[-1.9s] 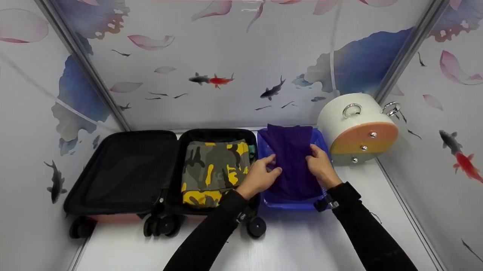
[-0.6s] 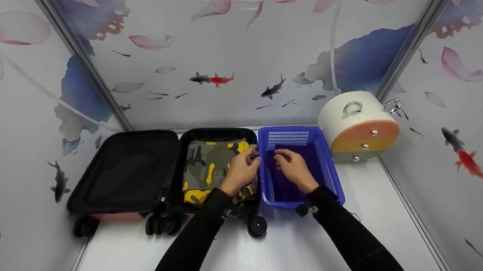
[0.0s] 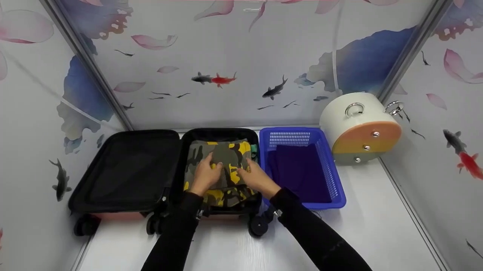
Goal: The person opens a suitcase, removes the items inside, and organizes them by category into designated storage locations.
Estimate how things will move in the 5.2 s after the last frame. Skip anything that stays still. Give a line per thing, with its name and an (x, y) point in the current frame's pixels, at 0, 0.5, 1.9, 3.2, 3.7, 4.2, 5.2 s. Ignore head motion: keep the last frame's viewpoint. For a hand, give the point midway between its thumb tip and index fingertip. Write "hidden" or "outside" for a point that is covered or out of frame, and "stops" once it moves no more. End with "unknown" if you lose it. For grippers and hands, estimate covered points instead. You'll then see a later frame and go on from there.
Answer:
yellow and grey camouflage garment: (220, 172) (221, 172) (228, 169) (276, 156) (294, 156) (298, 162) (298, 170)
left hand: (220, 158) (201, 165) (211, 149) (262, 152) (279, 156) (284, 161) (260, 151)
right hand: (247, 163) (244, 164) (251, 163) (303, 146) (323, 146) (325, 153) (311, 153)

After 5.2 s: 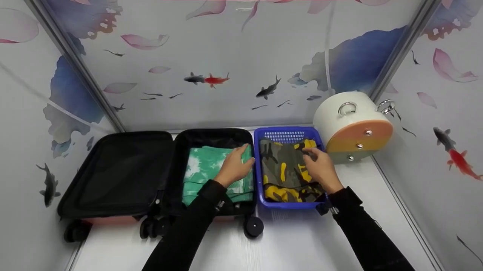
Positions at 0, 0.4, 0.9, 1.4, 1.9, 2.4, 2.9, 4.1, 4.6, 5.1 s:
green and white tie-dye garment: (213, 174) (213, 174) (219, 176) (218, 176) (217, 170) (216, 158) (218, 152) (268, 149) (289, 156) (291, 162)
left hand: (255, 152) (219, 153) (200, 167) (196, 173) (195, 158) (207, 144) (210, 136) (245, 141) (263, 152) (268, 165)
right hand: (306, 153) (265, 163) (234, 175) (237, 175) (237, 178) (236, 175) (238, 164) (298, 140) (317, 145) (319, 153)

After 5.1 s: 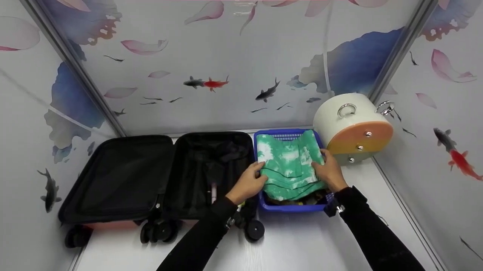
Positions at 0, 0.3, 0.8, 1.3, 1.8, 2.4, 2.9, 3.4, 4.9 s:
green and white tie-dye garment: (290, 165) (290, 166) (284, 137) stops
blue plastic basket: (295, 172) (295, 172) (295, 172) (295, 172) (295, 172) (296, 169) (293, 165) (291, 156) (287, 143)
left hand: (268, 168) (266, 169) (251, 173) (237, 198) (240, 218) stops
right hand: (319, 155) (322, 156) (303, 159) (291, 196) (286, 208) (286, 207) (284, 202) (282, 190) (279, 171)

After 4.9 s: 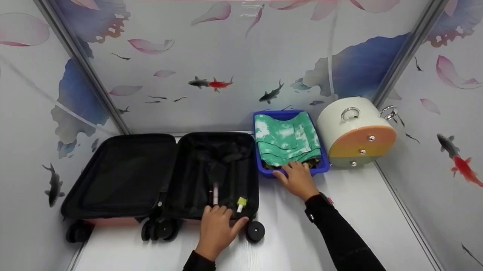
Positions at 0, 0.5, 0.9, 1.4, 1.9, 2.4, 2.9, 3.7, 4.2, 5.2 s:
cream cosmetic organizer with colored drawers: (356, 132) (356, 132) (356, 132) (356, 132) (354, 132) (355, 133) (356, 139) (362, 150) (366, 158) (367, 183)
right hand: (281, 173) (283, 169) (309, 142) (355, 111) (355, 112) (354, 116) (357, 122) (361, 134) (363, 141) (363, 151)

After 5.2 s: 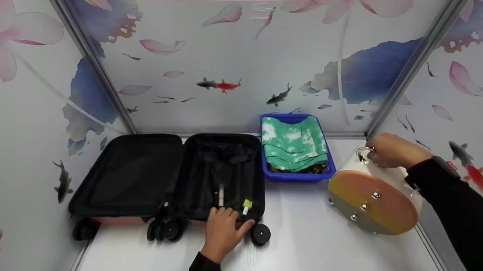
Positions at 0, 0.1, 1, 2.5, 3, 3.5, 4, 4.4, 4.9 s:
cream cosmetic organizer with colored drawers: (376, 190) (374, 192) (365, 206) (345, 206) stops
left hand: (249, 220) (249, 220) (249, 220) (248, 221) (248, 220) (256, 209) (304, 200) (315, 197) (307, 196)
right hand: (373, 158) (372, 159) (353, 164) (330, 163) (326, 163) (327, 166) stops

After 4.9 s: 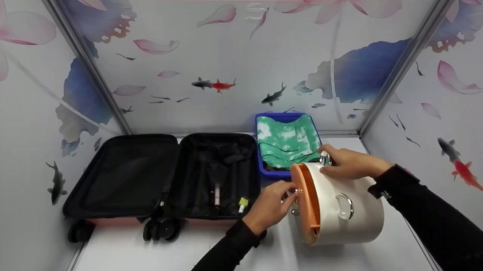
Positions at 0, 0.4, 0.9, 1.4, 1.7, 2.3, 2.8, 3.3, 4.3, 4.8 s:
small black lipstick tube: (212, 196) (212, 196) (212, 196) (212, 194) (213, 194) (213, 192) (222, 173) (271, 161) (305, 192) (304, 199)
left hand: (302, 193) (286, 193) (279, 192) (243, 179) (224, 187) (218, 196) (227, 178) (279, 163) (305, 194) (301, 201)

